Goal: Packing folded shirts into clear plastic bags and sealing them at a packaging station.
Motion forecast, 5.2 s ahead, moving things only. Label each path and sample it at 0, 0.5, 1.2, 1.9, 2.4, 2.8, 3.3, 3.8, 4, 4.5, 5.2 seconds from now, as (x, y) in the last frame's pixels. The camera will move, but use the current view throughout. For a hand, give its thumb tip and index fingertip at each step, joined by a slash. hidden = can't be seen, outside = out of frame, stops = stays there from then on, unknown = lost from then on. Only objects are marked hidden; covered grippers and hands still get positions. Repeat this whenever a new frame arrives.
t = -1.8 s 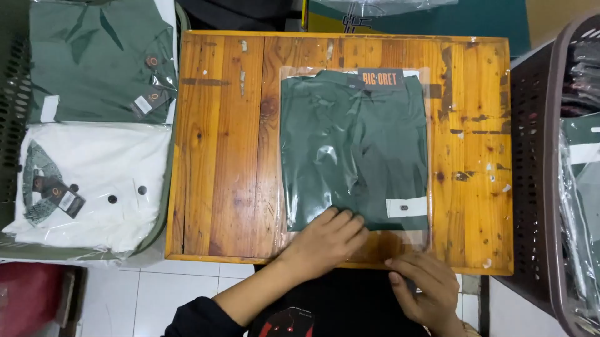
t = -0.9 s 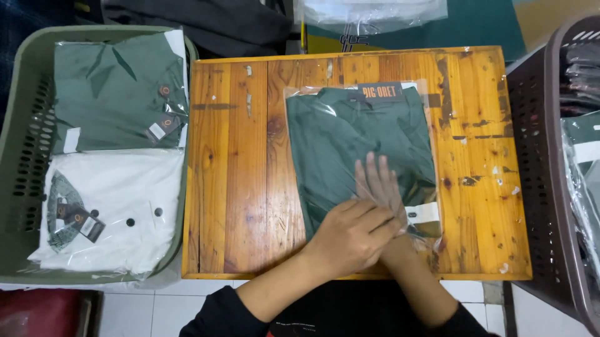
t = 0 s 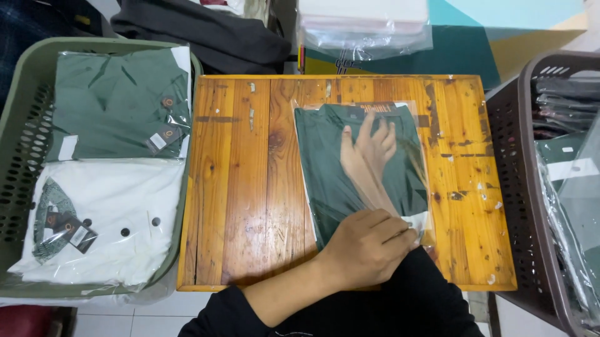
folded green and white shirt in clear plastic bag: (361, 176) (362, 177) (371, 194) (368, 206) (369, 210) (364, 208) (369, 210) (366, 205) (370, 204) (366, 199) (368, 195)
dark hang tag with orange logo: (377, 110) (381, 112) (360, 125) (359, 168) (357, 170) (350, 180) (351, 180) (342, 180) stops
left hand: (417, 237)/(410, 236) (417, 247)/(411, 245) (332, 133)/(327, 113) (335, 140)/(337, 131) (335, 141)/(336, 133) (345, 142)/(338, 128) (359, 136)/(368, 132) (366, 128)/(359, 126) (362, 153)/(368, 114) (345, 165)/(338, 129) (358, 145)/(361, 115)
right hand: (349, 128)/(373, 111) (355, 135)/(387, 114) (373, 140)/(370, 112) (352, 178)/(372, 165) (350, 213)/(354, 174) (347, 235)/(345, 202) (339, 237)/(340, 201) (336, 248)/(339, 209) (361, 253)/(370, 214) (378, 248)/(383, 207) (379, 278)/(381, 253)

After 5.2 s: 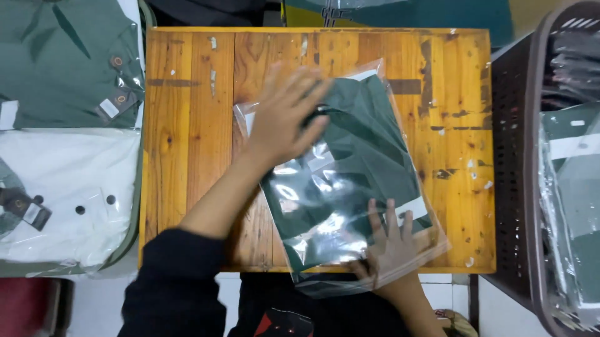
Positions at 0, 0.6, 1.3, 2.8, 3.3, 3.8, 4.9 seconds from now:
folded green and white shirt in clear plastic bag: (340, 173) (336, 173) (325, 176) (303, 182) (286, 179) (309, 165) (335, 189)
left hand: (328, 116)/(333, 78) (242, 108)/(243, 116) (234, 116)/(233, 114) (288, 316)/(294, 308) (290, 304)/(297, 302) (257, 259)/(253, 244) (339, 142)/(350, 98)
right hand: (348, 262)/(355, 234) (331, 277)/(308, 249) (304, 288)/(284, 242) (303, 200)/(279, 180) (258, 165)/(251, 135) (274, 193)/(250, 166) (413, 198)/(432, 158)

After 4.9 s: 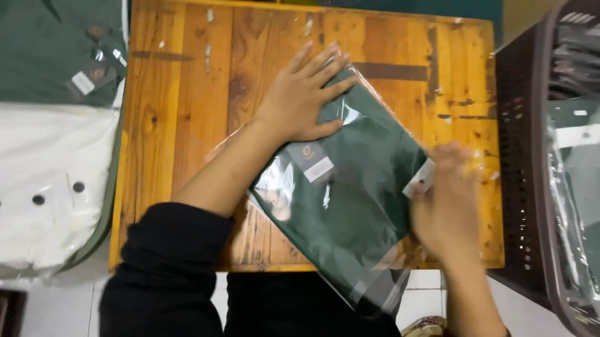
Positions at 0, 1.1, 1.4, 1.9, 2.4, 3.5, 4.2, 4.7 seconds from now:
folded green and white shirt in clear plastic bag: (339, 178) (388, 108) (355, 113) (338, 142) (340, 127) (333, 121) (330, 119) (323, 115)
small white paper slip: hidden hidden hidden (317, 167) (317, 167) (317, 167) (323, 179) (358, 183)
left hand: (346, 125)/(358, 78) (295, 70)/(295, 19) (263, 64)/(261, 13) (304, 133)/(305, 89) (309, 151)/(305, 139) (338, 224)/(333, 211) (322, 217)/(322, 221) (334, 218)/(324, 221)
right hand: (423, 188)/(443, 145) (489, 140)/(505, 141) (386, 237)/(388, 219) (379, 142)/(385, 106) (380, 150)/(405, 122) (333, 241)/(334, 226) (343, 206)/(342, 186) (346, 211)/(351, 203)

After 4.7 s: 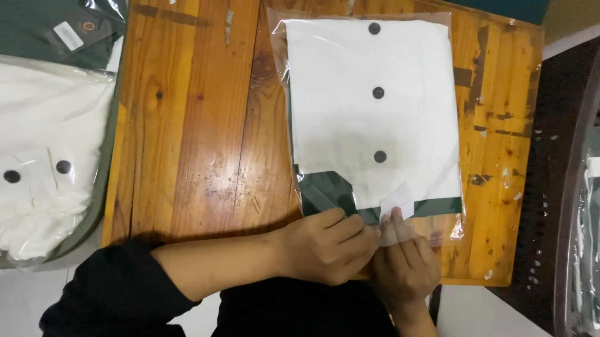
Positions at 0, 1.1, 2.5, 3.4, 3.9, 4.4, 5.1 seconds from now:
folded green and white shirt in clear plastic bag: (374, 124) (375, 127) (361, 140) (364, 157) stops
left hand: (378, 247)/(359, 243) (330, 264)/(366, 243) (273, 239)/(253, 182) (269, 237)/(255, 186) (270, 237)/(254, 186) (266, 242)/(255, 205) (257, 239)/(249, 217)
right hand: (375, 226)/(381, 219) (509, 274)/(511, 287) (417, 263)/(418, 245) (420, 273)/(425, 271) (416, 273)/(436, 269) (431, 289)/(440, 277) (437, 288)/(431, 287)

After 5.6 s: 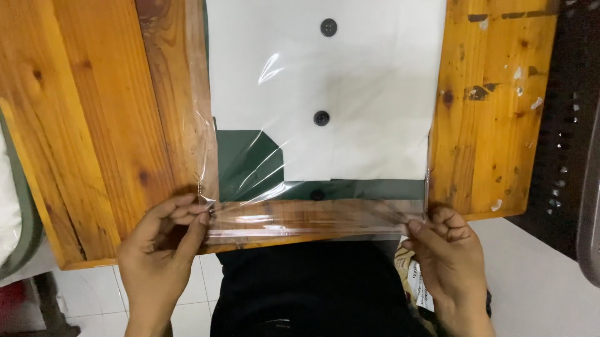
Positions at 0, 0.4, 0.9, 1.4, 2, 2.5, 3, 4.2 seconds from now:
folded green and white shirt in clear plastic bag: (322, 95) (329, 105) (329, 107) (346, 109) (369, 112) stops
left hand: (204, 219)/(192, 198) (206, 218)/(195, 204) (212, 231)/(191, 198) (278, 271)/(285, 266) (297, 270)/(312, 263) (299, 275)/(287, 302) (305, 269)/(311, 270) (312, 256)/(289, 293)
right hand: (414, 224)/(432, 218) (411, 231)/(435, 222) (424, 234)/(435, 209) unknown

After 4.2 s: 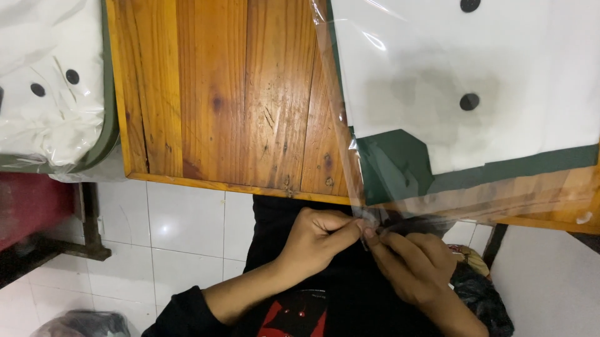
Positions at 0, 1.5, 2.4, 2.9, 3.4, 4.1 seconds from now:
left hand: (364, 222)/(334, 252) (364, 226)/(344, 251) (362, 227)/(368, 236) (363, 228)/(366, 245) (363, 237)/(367, 246) (357, 239)/(359, 257)

